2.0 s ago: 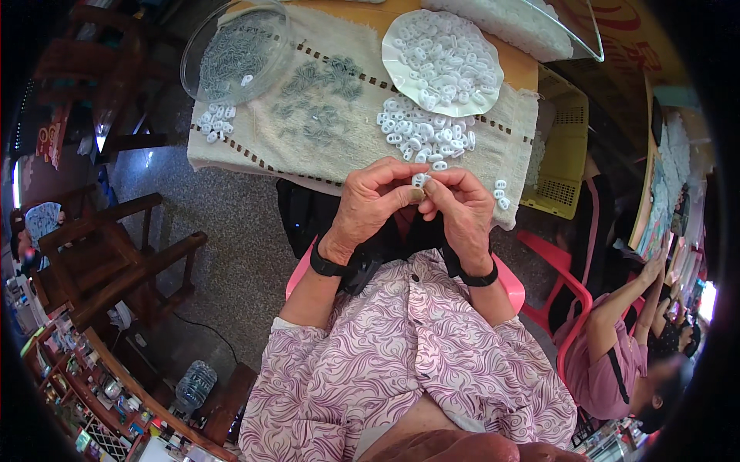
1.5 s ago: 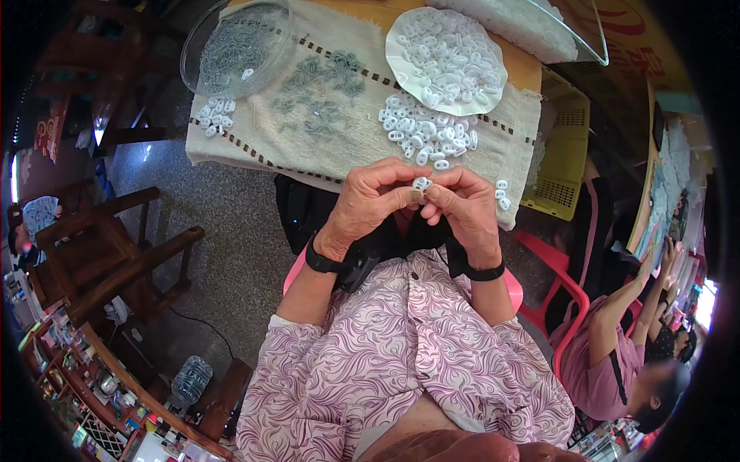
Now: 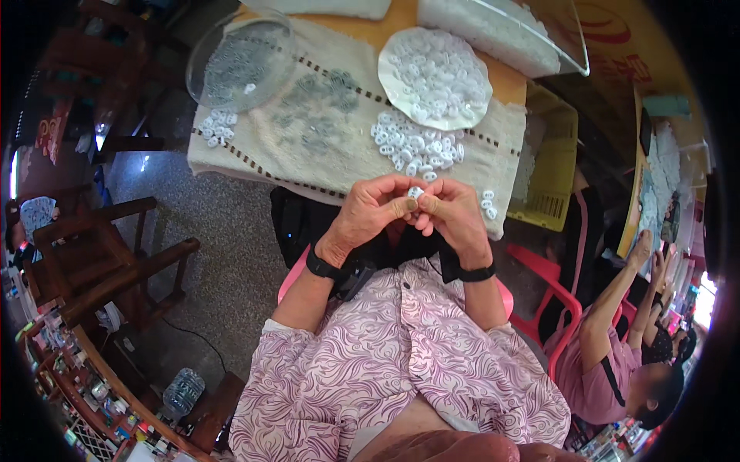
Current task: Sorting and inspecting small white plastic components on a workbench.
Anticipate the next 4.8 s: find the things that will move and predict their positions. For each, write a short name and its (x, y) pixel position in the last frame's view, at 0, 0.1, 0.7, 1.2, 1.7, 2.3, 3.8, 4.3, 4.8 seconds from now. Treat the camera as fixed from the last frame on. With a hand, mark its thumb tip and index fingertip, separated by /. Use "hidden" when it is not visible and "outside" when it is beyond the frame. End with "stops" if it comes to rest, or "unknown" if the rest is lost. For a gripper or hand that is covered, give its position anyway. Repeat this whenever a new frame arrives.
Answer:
small white plastic component: (415, 193) (411, 190) (344, 51) hidden hidden hidden hidden hidden hidden
small white plastic component: hidden hidden hidden hidden hidden hidden (404, 166) (392, 178) (394, 180)
left hand: (416, 202)/(423, 189) (414, 199)/(419, 184) (351, 58)/(355, 52) (313, 26)/(319, 28) (342, 138)/(337, 137) (344, 137)/(341, 134) (368, 168)/(376, 167) (373, 172)/(384, 172) (382, 178)/(389, 178)
right hand: (424, 196)/(421, 198) (424, 193)/(420, 195) (421, 195)/(416, 190) (422, 193)/(417, 188) (412, 197)/(409, 192) (419, 190)/(420, 185) (416, 168)/(410, 165) (402, 182)/(396, 171) (402, 185)/(398, 174)

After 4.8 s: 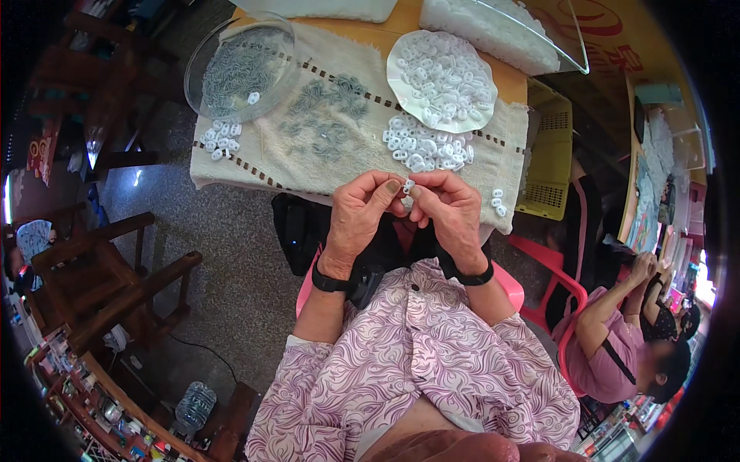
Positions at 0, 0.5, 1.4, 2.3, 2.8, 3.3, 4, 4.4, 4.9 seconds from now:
small white plastic component: (408, 185) (408, 187) (405, 193) (408, 190) (412, 186) (410, 186) (411, 186) (416, 183) (428, 182)
left hand: (396, 184)/(402, 183) (398, 185)/(402, 186) (399, 188)/(396, 194) (400, 182)/(400, 190) (402, 182)/(403, 187) (401, 182)/(402, 184) (404, 183)/(399, 186) (393, 178)/(395, 178) (360, 165)/(360, 165)
right hand: (417, 190)/(411, 178) (417, 190)/(413, 181) (414, 195)/(413, 189) (414, 196)/(412, 186) (417, 190)/(415, 183) (417, 190)/(415, 181) (417, 192)/(415, 185) (420, 188)/(418, 181) (430, 187)/(427, 181)

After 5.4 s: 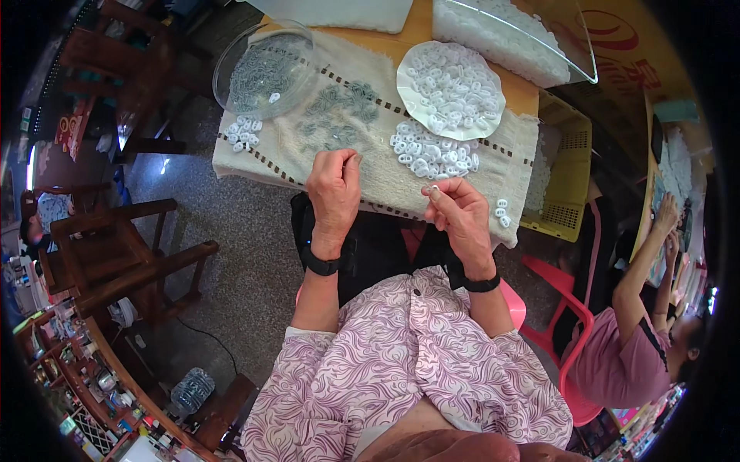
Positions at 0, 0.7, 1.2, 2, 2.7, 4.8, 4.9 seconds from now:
small white plastic component: (434, 188) (433, 191) (431, 193) (428, 193) (420, 193) stops
small white plastic component: hidden (405, 158) (398, 161) (404, 186) stops
left hand: (354, 158)/(352, 155) (402, 166)/(403, 156) (395, 164)/(396, 159) (401, 191)/(405, 184) (399, 197)/(404, 175) stops

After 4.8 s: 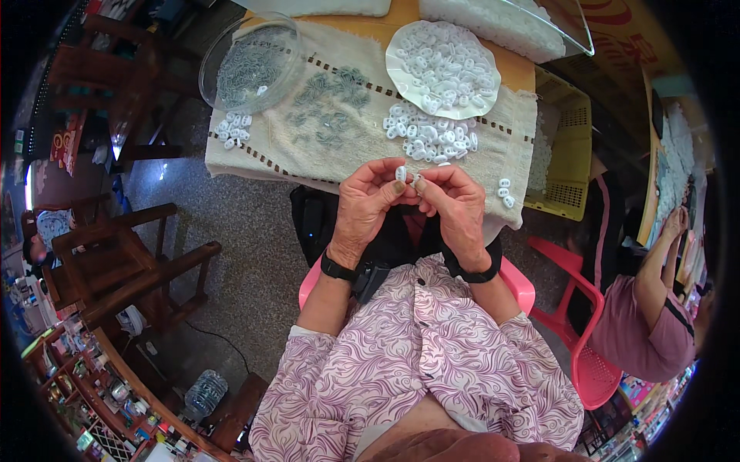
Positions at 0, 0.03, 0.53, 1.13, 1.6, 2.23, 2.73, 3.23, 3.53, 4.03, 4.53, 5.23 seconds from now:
small white plastic component: (416, 178) (416, 178) (416, 178) (415, 178) (415, 178) (413, 183) (414, 187) (415, 193) (415, 198) (420, 188) (372, 99) hidden
small white plastic component: (400, 174) (400, 174) (403, 175) (408, 179) (409, 180) (408, 184) (409, 188) (410, 194) (410, 199) (415, 188) (369, 100) hidden
left hand: (399, 184)/(400, 161) (399, 184)/(400, 161) (404, 187)/(404, 165) (408, 189)/(408, 166) (409, 190)/(411, 169) (407, 192)/(410, 174) (407, 196)/(411, 176) (408, 204)/(414, 186) (408, 204)/(413, 190) (418, 198)/(423, 185) (370, 104)/(374, 94) (306, 66)/(310, 58)
right hand: (422, 181)/(421, 176) (422, 181)/(421, 176) (422, 183)/(421, 177) (421, 184)/(420, 178) (422, 185)/(420, 180) (423, 187)/(416, 181) (422, 192)/(418, 186) (421, 196)/(418, 194) (420, 199)/(419, 198) (425, 190)/(422, 189) (430, 182)/(423, 177) (447, 180)/(441, 175)

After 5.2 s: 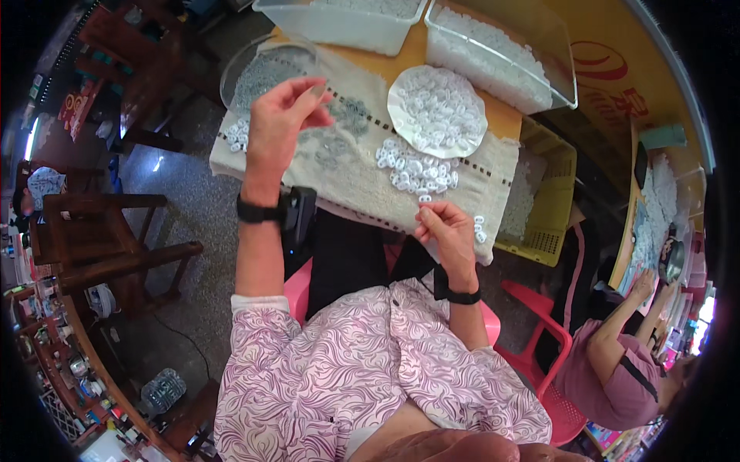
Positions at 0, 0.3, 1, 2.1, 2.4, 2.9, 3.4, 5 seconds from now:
small white plastic component: hidden hidden hidden (391, 175) (383, 178) (363, 192) hidden (375, 183)
left hand: (318, 91)/(323, 84) (342, 175)/(341, 170) (353, 189)/(359, 186) (347, 191)/(353, 186) (351, 191)/(356, 185) (356, 190)/(362, 187) (349, 177)/(350, 170) (355, 179)/(360, 173)
right hand: (426, 211)/(421, 206) (418, 207)/(417, 203) (411, 197)/(412, 192) (398, 179)/(399, 174) (390, 182)/(389, 176) (375, 193)/(373, 189) (385, 196)/(389, 187) (407, 188)/(407, 183)

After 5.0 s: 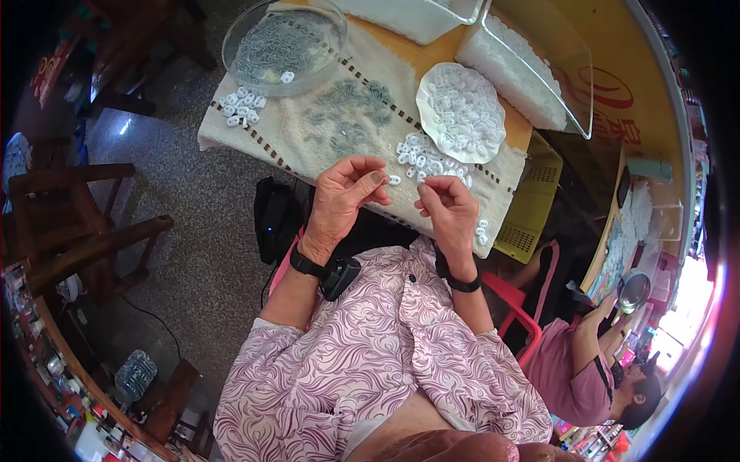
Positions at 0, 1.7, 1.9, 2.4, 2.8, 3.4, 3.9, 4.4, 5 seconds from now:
small white plastic component: (421, 184) (408, 195) (409, 194) (414, 201) (409, 196) (422, 210) stops
left hand: (378, 174)/(382, 167) (394, 190)/(396, 180) (396, 191)/(397, 183) (402, 199)/(404, 189) (397, 194)/(399, 184) (409, 205)/(413, 195) (411, 207)/(413, 198) (410, 210)/(412, 201) (412, 206)/(411, 204)
right hand: (425, 188)/(426, 183) (415, 201)/(412, 195) (413, 202)/(414, 196) (419, 211)/(419, 201) (419, 202)/(414, 196) (429, 216)/(423, 210) (427, 218)/(424, 211) (422, 221)/(423, 217) (427, 215)/(425, 207)

